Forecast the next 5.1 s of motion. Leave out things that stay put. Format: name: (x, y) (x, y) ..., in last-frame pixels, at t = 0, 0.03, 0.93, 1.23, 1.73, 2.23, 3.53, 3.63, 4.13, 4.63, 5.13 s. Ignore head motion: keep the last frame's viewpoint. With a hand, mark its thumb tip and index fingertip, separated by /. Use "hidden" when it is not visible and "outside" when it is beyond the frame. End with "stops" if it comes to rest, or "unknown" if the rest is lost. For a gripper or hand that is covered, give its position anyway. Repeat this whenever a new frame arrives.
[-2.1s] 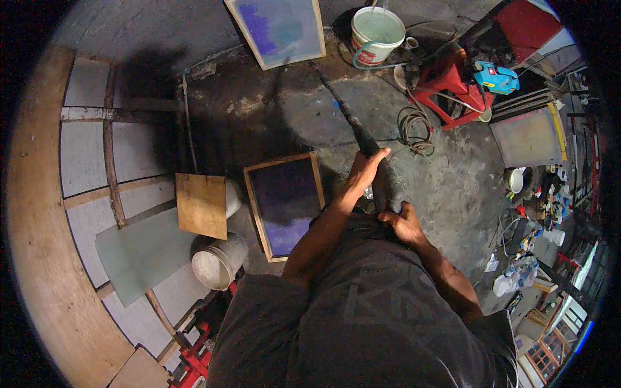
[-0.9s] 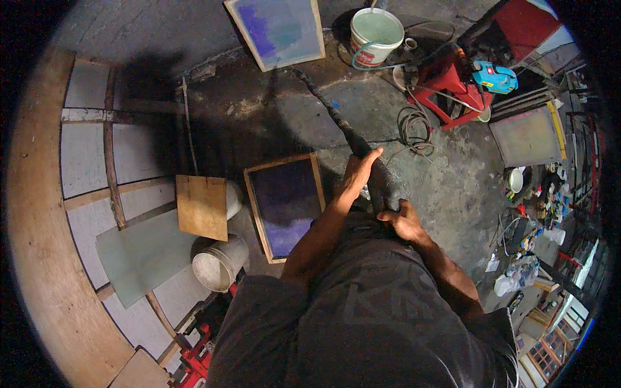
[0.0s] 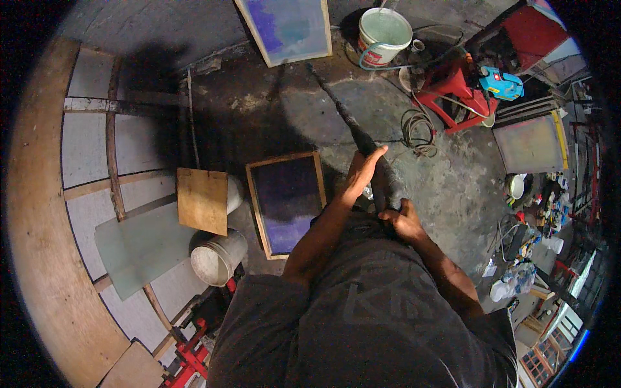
black pressure washer spray gun: (360, 136) (358, 133) (356, 131) (354, 133) (352, 134) (349, 134) (345, 134) stops
left hand: (383, 148)/(378, 154) (383, 147)/(379, 153) (379, 144)/(375, 150) (378, 143)/(373, 152) (375, 144)/(369, 153) (375, 145)/(371, 154) (368, 145)/(368, 155) stops

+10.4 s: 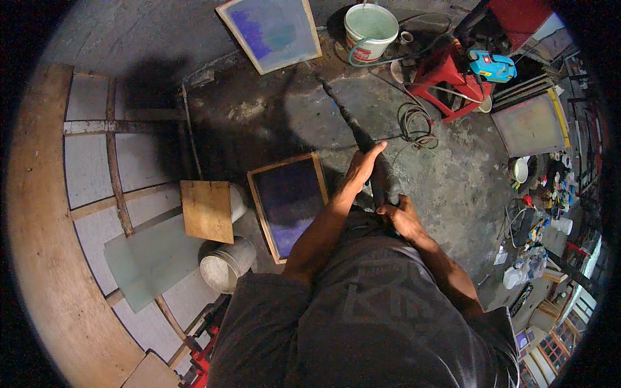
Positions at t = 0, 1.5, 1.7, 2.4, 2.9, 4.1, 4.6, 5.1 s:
black pressure washer spray gun: (359, 133) (358, 133) (359, 132) (366, 130) (367, 123) (358, 129) (359, 126) (353, 128)
left hand: (383, 144)/(377, 153) (383, 144)/(377, 152) (382, 143)/(377, 153) (388, 143)/(381, 149) (391, 142)/(383, 144) (385, 158)/(375, 152) (385, 150)/(377, 148) (380, 146)/(375, 148)
right hand: (381, 209)/(390, 202) (381, 209)/(388, 203) (382, 209)/(390, 204) (385, 210)/(393, 203) (381, 218)/(390, 204) (378, 232)/(381, 216) (382, 228)/(383, 215) (380, 220)/(381, 209)

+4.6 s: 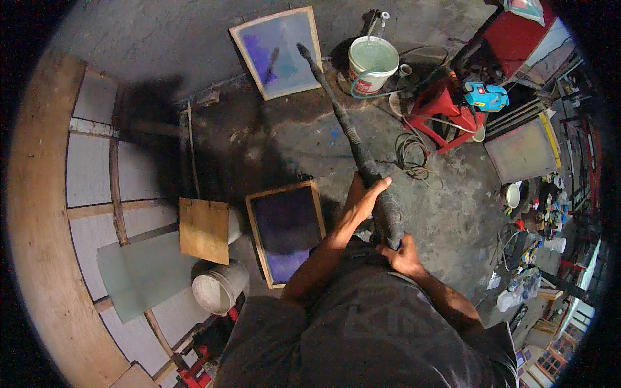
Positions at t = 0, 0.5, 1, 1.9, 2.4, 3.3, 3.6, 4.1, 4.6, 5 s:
black pressure washer spray gun: (362, 155) (356, 157) (355, 149) (354, 154) (357, 149) (355, 149) (350, 161) (352, 164) (354, 163) (353, 156)
left hand: (386, 178)/(378, 176) (381, 174)/(375, 177) (380, 170)/(374, 170) (379, 173)/(375, 174) (381, 170)/(374, 171) (378, 171)/(373, 171) (373, 176)/(371, 178) stops
right hand: (380, 251)/(382, 240) (379, 244)/(380, 233) (380, 243)/(379, 230) (378, 242)/(380, 229) (378, 242)/(379, 230) (374, 239)/(377, 226) (376, 239)/(379, 228) stops

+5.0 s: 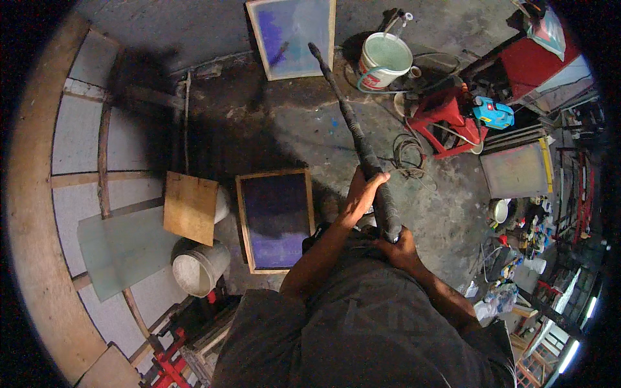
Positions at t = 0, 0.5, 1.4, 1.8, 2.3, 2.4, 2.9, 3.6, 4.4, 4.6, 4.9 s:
left hand: (384, 173)/(379, 171) (387, 170)/(381, 167) (389, 172)/(380, 168) (390, 169)/(383, 166) (386, 168)/(377, 165) (386, 167)/(377, 164) (384, 165)/(373, 159) (387, 163)/(375, 156) (388, 164)/(379, 160) (387, 164)/(379, 161) (394, 165)/(381, 158)

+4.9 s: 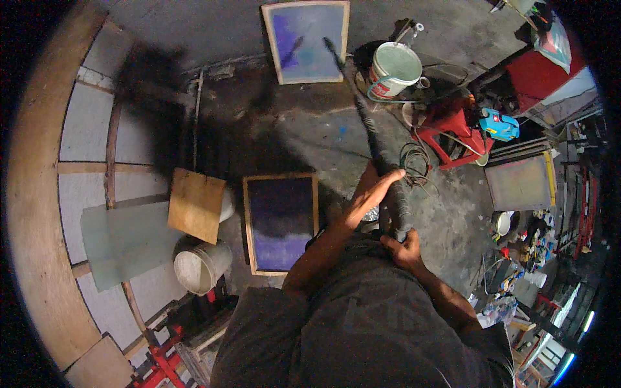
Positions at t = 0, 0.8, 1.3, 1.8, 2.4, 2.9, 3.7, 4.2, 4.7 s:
black pressure washer spray gun: (377, 147) (370, 144) (369, 143) (371, 140) (380, 140) (369, 143) (370, 140) (368, 144) (363, 151)
left hand: (403, 171)/(390, 163) (393, 169)/(381, 162) (393, 166)/(382, 160) (394, 166)/(382, 160) (402, 167)/(390, 160) (395, 169)/(381, 161) (393, 167)/(381, 159) (392, 169)/(382, 163) (390, 171)/(380, 167)

